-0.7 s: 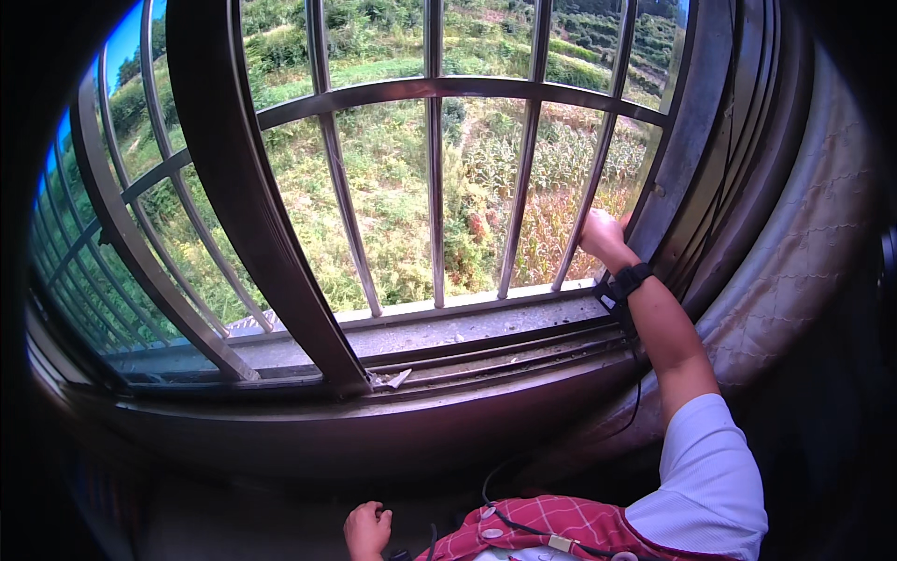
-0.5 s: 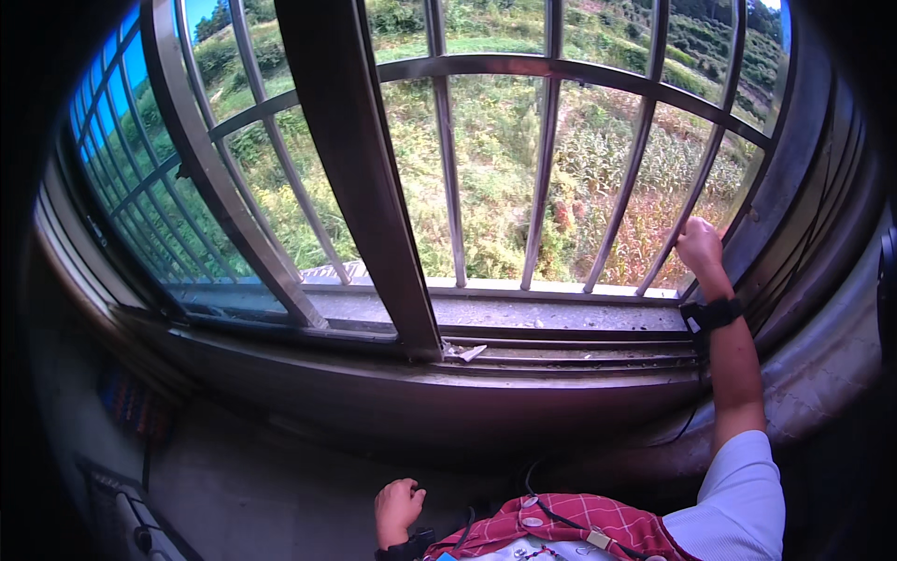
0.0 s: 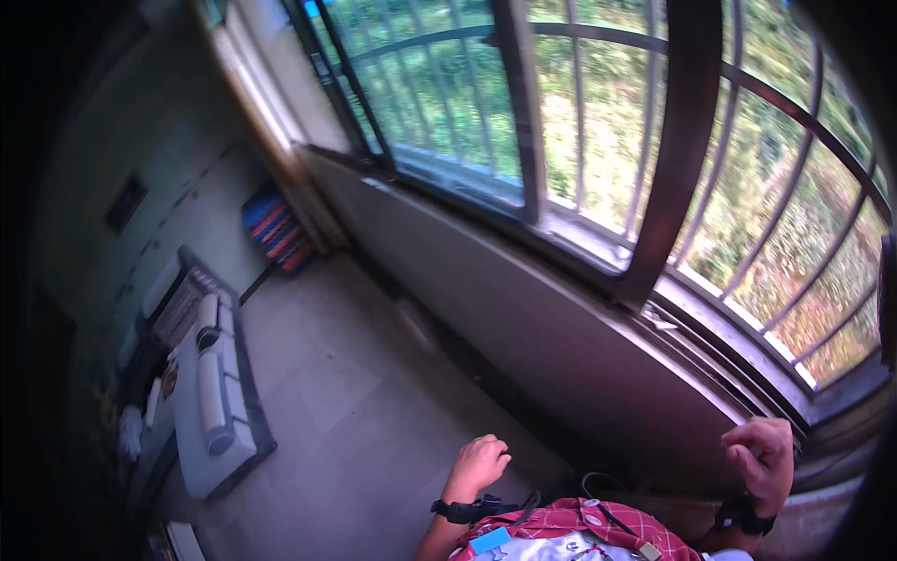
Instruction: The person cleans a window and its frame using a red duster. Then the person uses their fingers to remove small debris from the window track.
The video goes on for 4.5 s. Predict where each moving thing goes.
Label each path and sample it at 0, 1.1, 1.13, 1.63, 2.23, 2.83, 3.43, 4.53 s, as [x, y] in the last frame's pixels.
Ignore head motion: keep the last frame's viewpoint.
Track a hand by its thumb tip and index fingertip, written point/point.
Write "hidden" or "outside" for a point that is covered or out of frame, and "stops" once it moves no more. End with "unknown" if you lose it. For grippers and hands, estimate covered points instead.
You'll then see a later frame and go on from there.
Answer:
left hand: [511, 456]/[507, 449] outside [276, 560]/outside outside unknown
right hand: [730, 445]/[733, 437] [243, 470]/[240, 464] [239, 467]/[235, 460] [220, 511]/[222, 509] [179, 530]/[179, 526] [157, 560]/[154, 556] outside unknown

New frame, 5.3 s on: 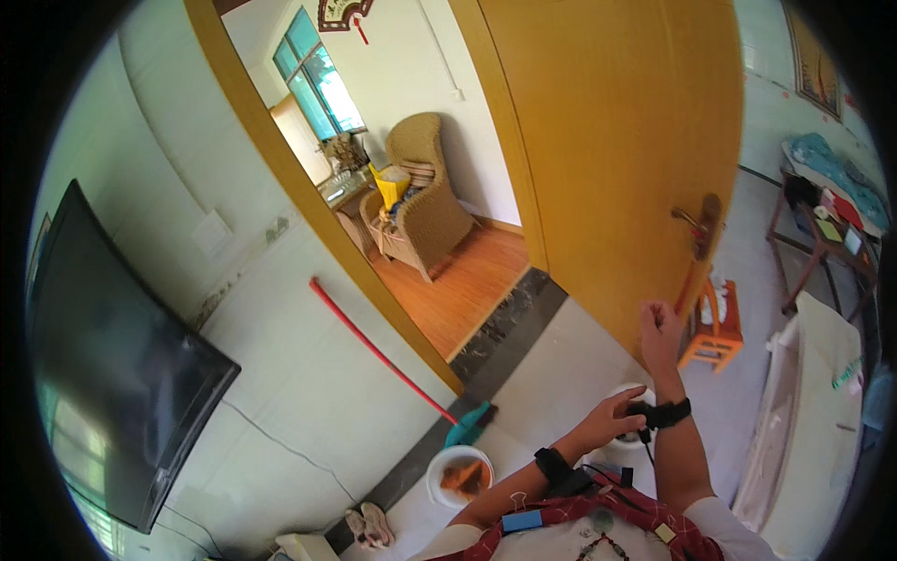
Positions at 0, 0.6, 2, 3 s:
left hand: [637, 418]/[640, 391] [419, 309]/[425, 312] [312, 263]/[315, 264] [290, 244]/[293, 246]
right hand: [644, 308]/[643, 311] [501, 244]/[504, 247] [359, 222]/[361, 224] [318, 220]/[321, 222]

